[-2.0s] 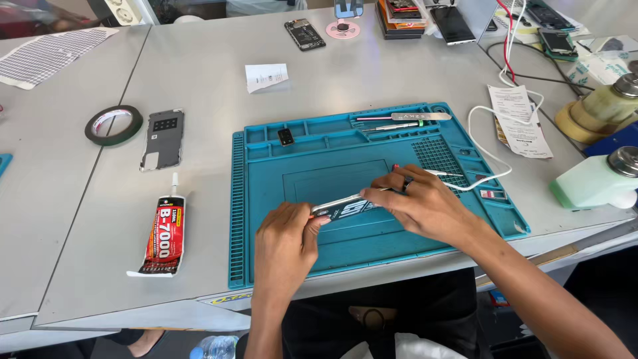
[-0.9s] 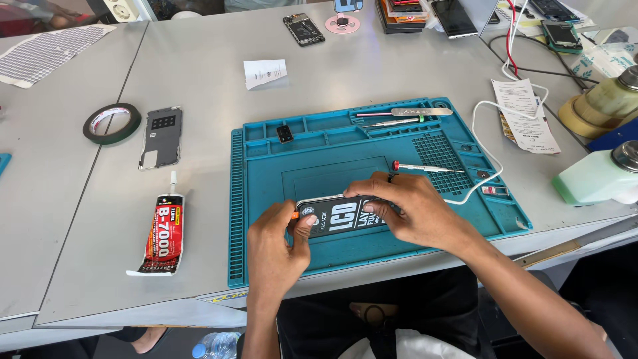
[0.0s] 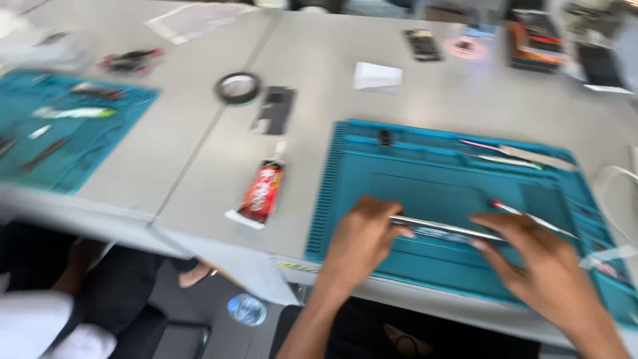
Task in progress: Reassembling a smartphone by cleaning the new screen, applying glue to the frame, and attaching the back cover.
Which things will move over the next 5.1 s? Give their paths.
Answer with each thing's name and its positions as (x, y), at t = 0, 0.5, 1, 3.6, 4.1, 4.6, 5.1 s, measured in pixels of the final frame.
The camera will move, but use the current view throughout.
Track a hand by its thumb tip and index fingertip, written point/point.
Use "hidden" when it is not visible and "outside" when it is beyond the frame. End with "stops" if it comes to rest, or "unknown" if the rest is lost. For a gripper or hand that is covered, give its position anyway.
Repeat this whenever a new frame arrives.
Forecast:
left hand: (410, 233)/(398, 216) (393, 222)/(393, 215) (401, 227)/(397, 215) (401, 236)/(389, 210) (403, 245)/(389, 207) (404, 242)/(388, 211) (414, 215)/(399, 201)

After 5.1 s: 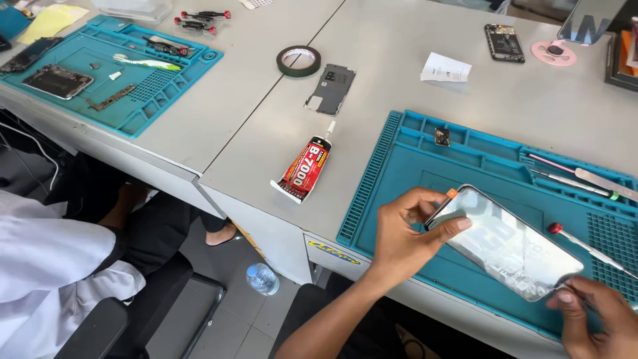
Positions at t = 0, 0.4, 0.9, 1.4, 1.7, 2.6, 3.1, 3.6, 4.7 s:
smartphone with LCD-labelled screen film: (503, 242) (499, 242) (494, 246) (493, 246) (492, 244) (491, 241) (490, 240) (487, 240) (469, 244)
left hand: (465, 223)/(450, 206) (464, 220)/(449, 210) (457, 221)/(439, 216) (454, 219)/(435, 220) (456, 213)/(437, 207) (475, 233)/(447, 202) (478, 228)/(453, 200) (474, 225)/(449, 196) (450, 243)/(440, 196)
right hand: (561, 292)/(568, 278) (561, 293)/(555, 290) (550, 296)/(551, 294) (544, 300)/(551, 294) (545, 294)/(547, 284) (545, 291)/(547, 281) (548, 288)/(547, 281) (550, 285)/(552, 280) outside

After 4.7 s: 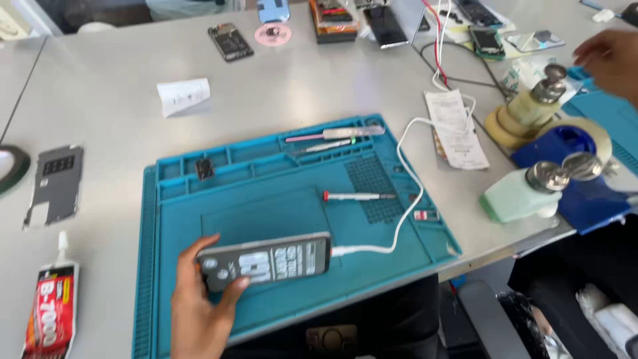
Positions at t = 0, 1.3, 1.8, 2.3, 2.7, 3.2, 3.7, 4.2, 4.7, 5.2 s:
smartphone with LCD-labelled screen film: (265, 262) (271, 249) (271, 265) (262, 272) (262, 247) (267, 241) (272, 243) (280, 246) (282, 247) (255, 255)
white tissue: hidden hidden hidden hidden (567, 55) (586, 48) (546, 134) (552, 130) (407, 188) (231, 216)
left hand: (245, 277)/(215, 237) (243, 267)/(220, 233) (248, 274)/(221, 244) (246, 279)/(212, 253) (250, 258)/(216, 231) (251, 255)/(219, 222) (254, 256)/(222, 223) (259, 258)/(232, 229) (242, 257)/(237, 232) (234, 259)/(225, 243)

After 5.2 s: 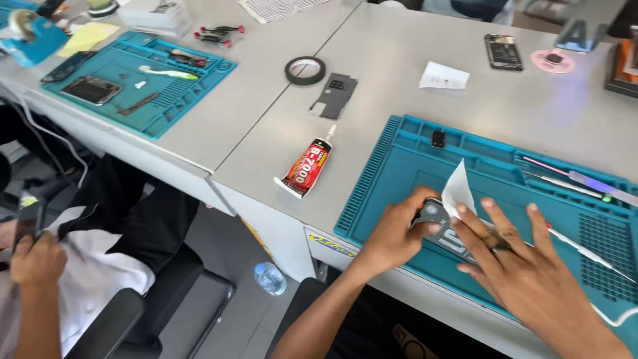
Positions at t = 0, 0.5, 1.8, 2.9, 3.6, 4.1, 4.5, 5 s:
smartphone with LCD-labelled screen film: (457, 232) (470, 240) (473, 239) (477, 242) (476, 240) (477, 234) (477, 236) (473, 232)
white tissue: (460, 191) (510, 229) (529, 224) (587, 258) (545, 233) (552, 254) (561, 247) (542, 256)
left hand: (437, 224)/(439, 208) (443, 225)/(443, 205) (439, 225)/(447, 207) (440, 226)/(446, 208) (444, 225)/(450, 206) (451, 223)/(449, 198) (451, 222)/(447, 199) (447, 227)/(442, 198)
right hand: (464, 274)/(453, 221) (530, 293)/(512, 251) (517, 240)/(516, 233) (563, 269)/(578, 264) (514, 238)/(524, 234) (523, 265)/(540, 265) (530, 267)/(530, 269) (533, 261)/(529, 270)

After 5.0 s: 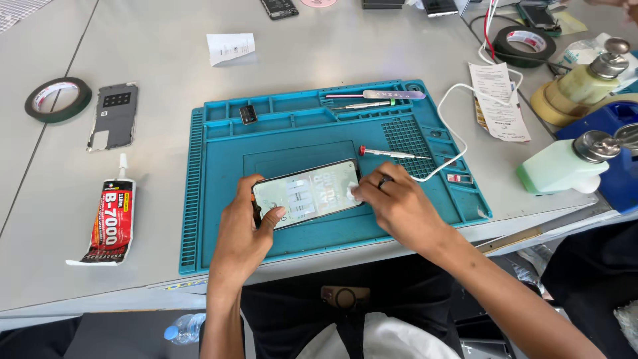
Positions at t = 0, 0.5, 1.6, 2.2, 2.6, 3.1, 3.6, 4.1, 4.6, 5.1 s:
smartphone with LCD-labelled screen film: (307, 194) (304, 191) (311, 198) (315, 218) (313, 217) (317, 218) (319, 221) (314, 216) stops
white charging cable: (454, 134) (454, 134) (454, 134) (437, 139) (445, 136) (451, 133) stops
white tissue: (353, 192) (297, 219) (469, 121) stops
small black camera cover: (248, 114) (248, 114) (248, 114) (248, 114) (248, 114) (248, 114) (253, 116) (261, 146) (264, 234) (272, 234)
left hand: (283, 204)/(267, 178) (279, 203)/(267, 179) (272, 211)/(273, 184) (275, 255)/(269, 199) (278, 250)/(281, 211) (274, 255)/(273, 209) (269, 251)/(271, 210) (254, 231)/(265, 207) (221, 214)/(233, 193) (230, 216)/(248, 199)
right hand: (361, 192)/(362, 200) (303, 212)/(304, 220) (397, 175)/(392, 143) (360, 212)/(361, 219) (369, 228)/(357, 219) (287, 127)/(264, 130) (253, 125)/(242, 117) (258, 168)/(253, 154) (276, 243)/(270, 242) (286, 247)/(270, 250)

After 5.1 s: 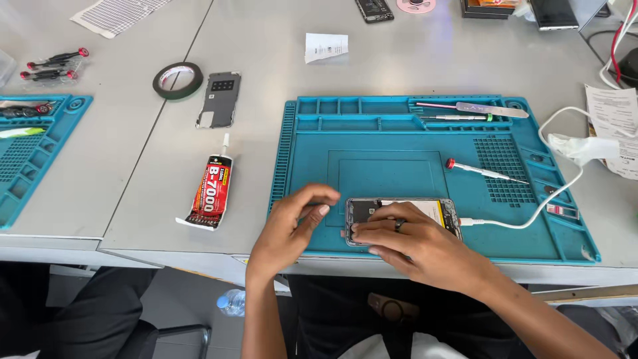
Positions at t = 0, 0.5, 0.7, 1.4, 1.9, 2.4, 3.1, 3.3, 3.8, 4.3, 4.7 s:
dark grey phone back plate: (219, 100) (219, 100) (219, 100) (219, 100) (219, 100) (219, 100) (219, 100) (230, 101) (354, 110) (390, 200) (371, 238)
left hand: (322, 206)/(342, 193) (326, 244)/(351, 241) (348, 244)/(355, 243) (354, 245)/(364, 246) (384, 241)/(377, 222) (330, 200)/(319, 187) (249, 109)/(221, 94) (253, 105)/(211, 86) (358, 159)/(331, 68) (377, 210)/(359, 167) (345, 207)/(339, 209)
right hand: (372, 245)/(358, 245) (384, 251)/(370, 237) (383, 252)/(370, 239) (415, 238)/(415, 256) (425, 227)/(426, 251) (423, 230)/(423, 241) (426, 235)/(425, 243) (429, 234)/(427, 243) (446, 214)/(451, 207) (423, 204)/(436, 197) (405, 242)/(414, 237)

